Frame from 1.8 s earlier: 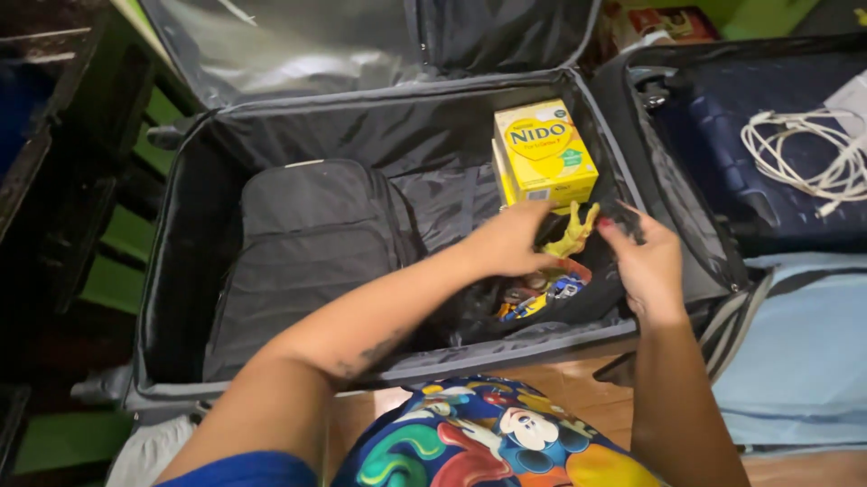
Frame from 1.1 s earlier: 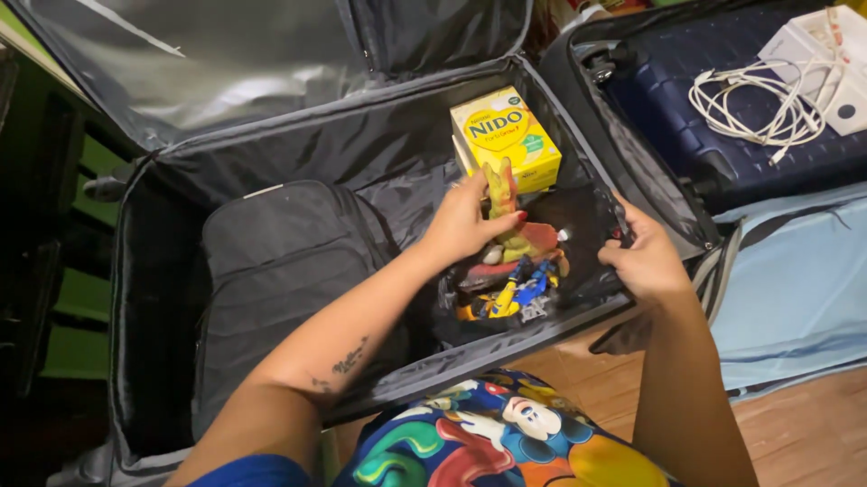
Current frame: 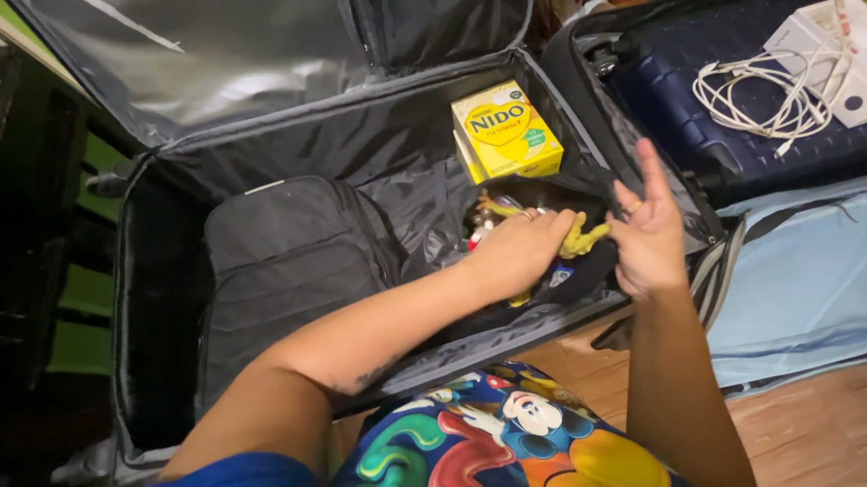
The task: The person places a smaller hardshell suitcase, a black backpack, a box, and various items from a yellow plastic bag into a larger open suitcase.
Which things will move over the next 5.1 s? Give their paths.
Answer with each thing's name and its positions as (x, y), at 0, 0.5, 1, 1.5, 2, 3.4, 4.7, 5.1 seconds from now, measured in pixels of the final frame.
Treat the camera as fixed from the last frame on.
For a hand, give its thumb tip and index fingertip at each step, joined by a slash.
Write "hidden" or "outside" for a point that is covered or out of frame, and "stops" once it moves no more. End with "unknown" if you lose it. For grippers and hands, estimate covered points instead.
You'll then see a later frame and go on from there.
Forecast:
yellow toy dinosaur: (569, 238) (562, 227) (540, 213) (540, 231) (509, 227) (473, 224) (535, 237) (461, 235)
black plastic bag of toys: (542, 257) (527, 268) (532, 267) (535, 273) (487, 279) (492, 273) (485, 277) (493, 268)
left hand: (550, 243)/(564, 214) (549, 251)/(558, 227) (548, 212)/(541, 190) (543, 260)/(550, 220) (456, 249)/(463, 215) (441, 237)/(442, 189) (427, 235)/(433, 185) (415, 255)/(425, 186)
right hand: (599, 225)/(641, 140) (588, 227)/(636, 139) (600, 222)/(646, 140) (616, 236)/(623, 161) (511, 258)/(514, 192) (487, 250)/(483, 218) (541, 274)/(515, 265) (479, 272)/(464, 239)

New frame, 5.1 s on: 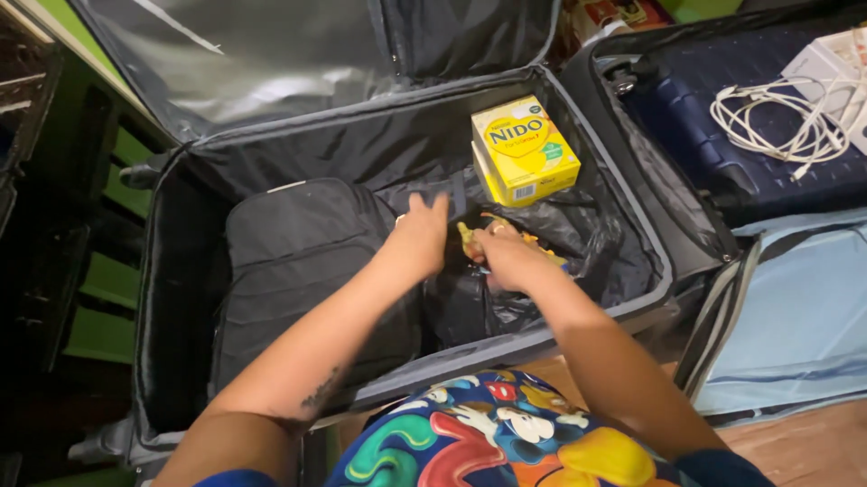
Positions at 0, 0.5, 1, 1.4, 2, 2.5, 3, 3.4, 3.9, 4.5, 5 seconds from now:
yellow toy dinosaur: (477, 243) (533, 245) (528, 250) (528, 250) (528, 250) (528, 250) (528, 250) (528, 250) (528, 250) (494, 188) (464, 134)
black plastic bag of toys: (508, 277) (525, 275) (502, 267) (507, 258) (525, 280) (545, 270) (529, 273) (495, 251) (473, 200) (470, 196) (466, 193)
small red and white figurine: (448, 229) (448, 229) (445, 232) (465, 214) (518, 166) (577, 239) (577, 239) hidden hidden hidden hidden
left hand: (432, 262)/(444, 195) (505, 237)/(519, 219) (448, 211)/(450, 195) (445, 235)/(452, 230) (529, 165)/(526, 162) (497, 293)/(498, 287) (454, 189)/(470, 177) (446, 93)/(457, 93) (466, 66)/(473, 45) (479, 119)/(468, 106) (466, 162)/(455, 118)
right hand: (493, 282)/(479, 248) (485, 275)/(470, 238) (497, 320)/(473, 269) (492, 297)/(483, 247) (610, 210)/(604, 211) (627, 196)/(624, 207) (616, 177)/(625, 189) (543, 215)/(536, 183) (462, 221)/(472, 167) (446, 178)/(452, 131) (471, 150)/(486, 125)

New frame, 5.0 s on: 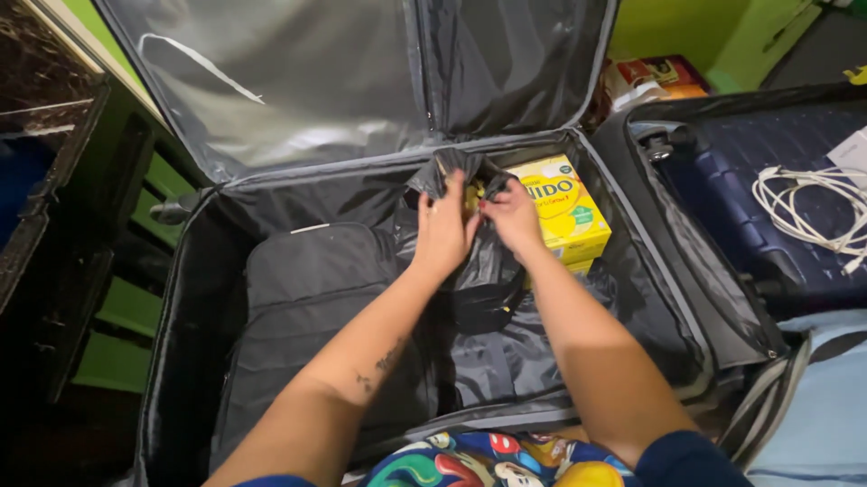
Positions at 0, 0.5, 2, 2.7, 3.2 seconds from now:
yellow toy dinosaur: (473, 198) (475, 216) (422, 206) stops
black plastic bag of toys: (474, 250) (473, 255) (439, 250) (442, 238) (436, 239)
left hand: (475, 223)/(465, 182) (468, 236)/(472, 226) (397, 193)/(390, 185) (392, 201)/(371, 184) (391, 198)/(382, 200)
right hand: (481, 208)/(497, 185) (499, 190)/(498, 188) (467, 196)/(493, 148) (456, 172)/(477, 140) (463, 191)/(447, 156)

